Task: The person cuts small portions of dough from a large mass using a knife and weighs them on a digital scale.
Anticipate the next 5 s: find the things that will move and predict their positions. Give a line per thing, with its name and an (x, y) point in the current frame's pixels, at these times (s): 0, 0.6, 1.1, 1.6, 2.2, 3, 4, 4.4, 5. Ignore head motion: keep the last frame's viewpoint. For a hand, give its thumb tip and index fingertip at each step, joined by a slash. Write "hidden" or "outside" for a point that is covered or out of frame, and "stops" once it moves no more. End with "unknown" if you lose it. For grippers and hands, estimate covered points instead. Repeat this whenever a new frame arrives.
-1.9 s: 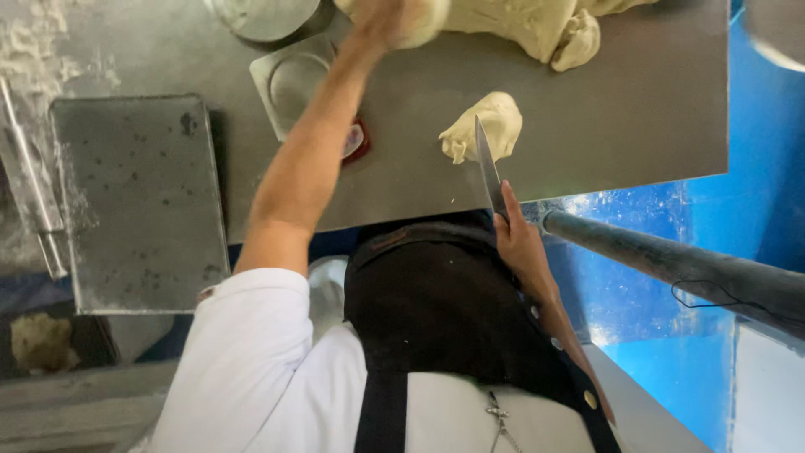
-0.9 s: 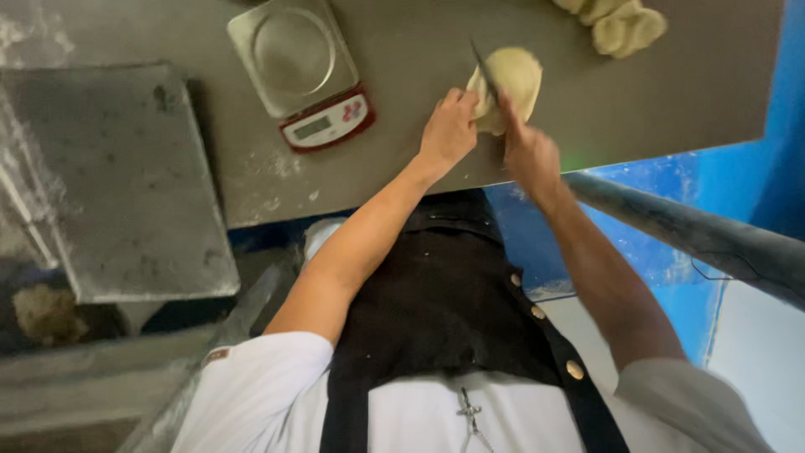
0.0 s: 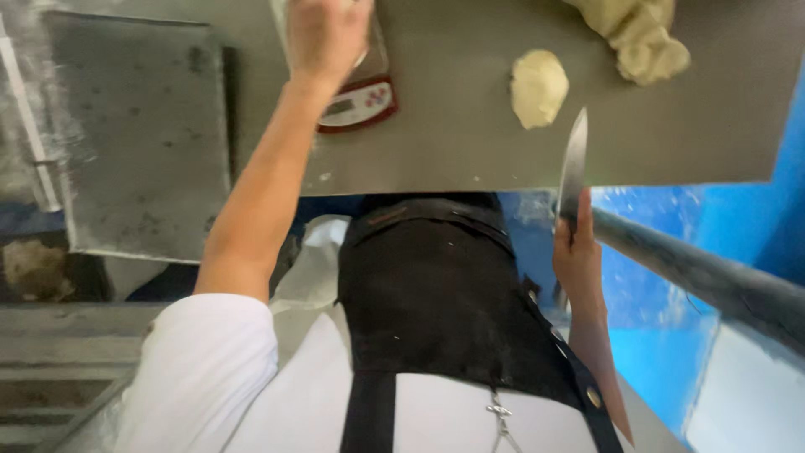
steel kitchen knife: (572, 176) (571, 200) (471, 90) (300, 2) (521, 148) (496, 133) (488, 150) (500, 134) (466, 125)
oval dough piece: (538, 88) (513, 106) (473, 74) (473, 74) (473, 74) (503, 80) (494, 68) (498, 67) (480, 75)
wedge-shaped dough portion: (413, 48) (343, 32) outside (338, 3) stops
left hand: (377, 19)/(369, 21) (523, 102)/(523, 92) (344, 30)/(327, 6) (310, 23)/(308, 16) (416, 117)/(396, 84) (456, 120)/(452, 116) unknown
right hand: (559, 228)/(587, 194) (551, 245)/(586, 217) (485, 139)/(494, 89) (365, 53)/outside (519, 187)/(532, 138) (505, 182)/(514, 136) (502, 196)/(508, 153) (507, 184)/(519, 141) (483, 164)/(484, 118)

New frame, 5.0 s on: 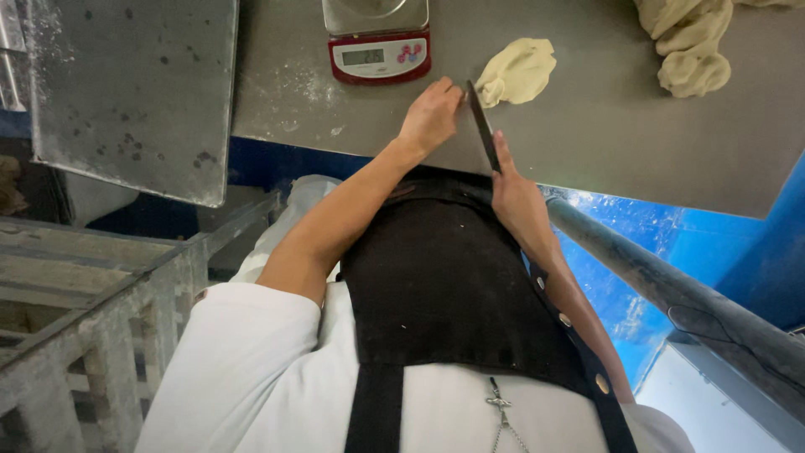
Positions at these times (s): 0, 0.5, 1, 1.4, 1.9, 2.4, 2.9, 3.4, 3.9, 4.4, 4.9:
steel kitchen knife: (484, 130) (474, 133) (471, 132) (453, 139) (478, 141) (604, 172) (540, 47) (540, 87) (572, 109) (618, 90) (573, 47)
oval dough piece: (518, 72) (518, 72) (518, 72) (518, 72) (518, 72) (518, 72) (538, 63) outside outside outside outside
left hand: (455, 106)/(457, 102) (384, 9)/(391, 13) outside outside unknown
right hand: (495, 171)/(504, 126) (488, 174)/(495, 131) (480, 176)/(488, 136) (473, 175)/(476, 141) (493, 172)/(493, 146) (586, 213)/(622, 175) (555, 124)/(563, 66) (545, 144)/(564, 93) (555, 163)/(590, 122) (567, 176)/(623, 140) (553, 138)/(584, 90)

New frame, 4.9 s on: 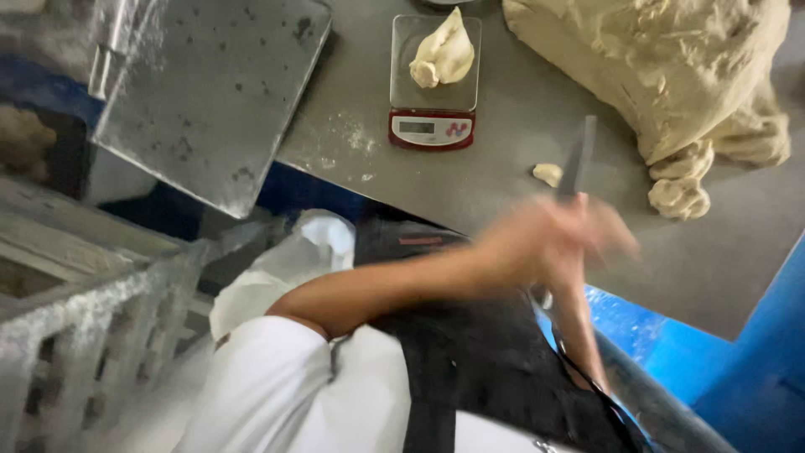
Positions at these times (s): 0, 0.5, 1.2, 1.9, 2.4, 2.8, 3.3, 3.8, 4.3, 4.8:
steel kitchen knife: (576, 170) (446, 63) (545, 220) (554, 225) (484, 97) (443, 56) (581, 238) (599, 257) (587, 253) (575, 244)
oval dough piece: (444, 53) (439, 42) (453, 88) (453, 88) (473, 61) (467, 49) (462, 77) (458, 121) (468, 112) (438, 107)
small dough scrap: hidden hidden (435, 141) (525, 171) (525, 176) (525, 179) stops
left hand: (582, 254)/(612, 234) (413, 73)/(414, 71) (426, 146)/(423, 140) (527, 182)/(529, 163) (450, 75)/(444, 82) (437, 71)/(434, 73) (399, 84)/(404, 83) (542, 128)/(542, 132) (483, 138)/(485, 99) (506, 112)/(492, 105)
right hand: (552, 237)/(582, 204) (471, 124)/(469, 77) (541, 259)/(552, 218) (548, 271)/(573, 239) (516, 162)/(513, 115) (486, 116)/(467, 64) (575, 279)/(598, 243) (589, 298)/(621, 264) (581, 295)/(606, 261) (571, 286)/(595, 251)

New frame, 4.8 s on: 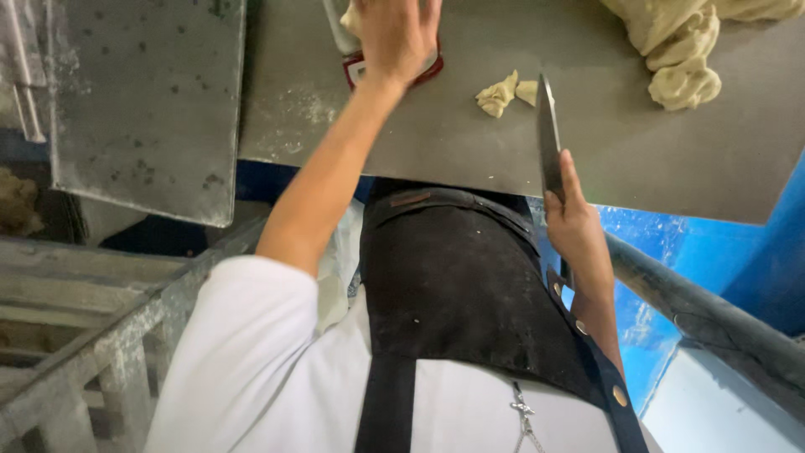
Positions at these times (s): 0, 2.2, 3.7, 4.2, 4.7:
steel kitchen knife: (548, 145) (622, 126) (688, 69) stops
knobbly dough lump: (684, 86) (684, 86) hidden outside hidden
small dough scrap: (496, 97) (496, 97) (496, 97) (496, 97) (507, 67)
right hand: (547, 193)/(568, 147) (613, 165)/(648, 133) unknown

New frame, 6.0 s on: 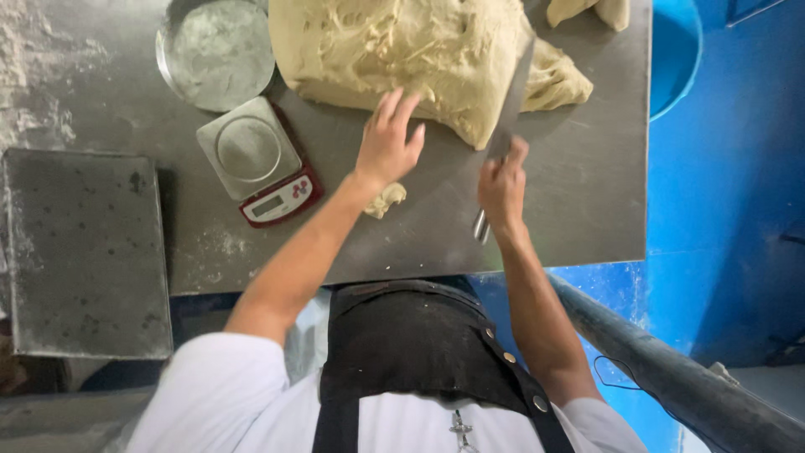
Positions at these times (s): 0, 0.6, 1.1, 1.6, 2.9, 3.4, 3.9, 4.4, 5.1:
steel kitchen knife: (506, 126) (496, 2) (500, 57) (470, 200) (480, 6) (485, 44) (490, 112) (587, 257) (666, 123)
thick dough slab: hidden hidden hidden hidden (529, 94) (529, 94) (529, 94) (541, 85) (561, 70)
left hand: (422, 130)/(417, 96) (466, 12)/outside unknown
right hand: (495, 159)/(509, 141) (494, 19)/outside (503, 87)/(512, 37) (479, 239)/(489, 191) (481, 34)/outside (484, 21)/outside (495, 147)/(501, 91) (568, 285)/(596, 251) (630, 173)/(677, 139)

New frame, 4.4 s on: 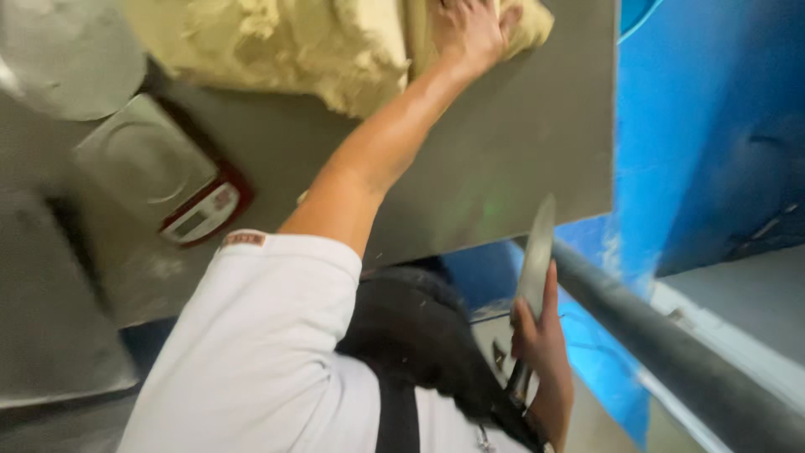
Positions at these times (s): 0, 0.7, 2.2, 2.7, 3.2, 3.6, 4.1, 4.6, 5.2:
steel kitchen knife: (535, 271) (636, 94) (445, 137) (523, 259) (566, 209) (535, 140) (510, 94) (444, 181) (444, 181)
thick dough slab: (496, 26) (518, 8) (491, 63) (496, 37) (491, 39) (450, 160) (385, 196) (366, 195) (366, 190)
right hand: (515, 296)/(546, 255) (587, 171)/(645, 127) (458, 117)/(468, 52) (504, 294)/(527, 249) (528, 241)/(554, 210) (508, 143)/(516, 122) (524, 87)/(534, 53) (436, 185)/(431, 180) (433, 201)/(408, 171)

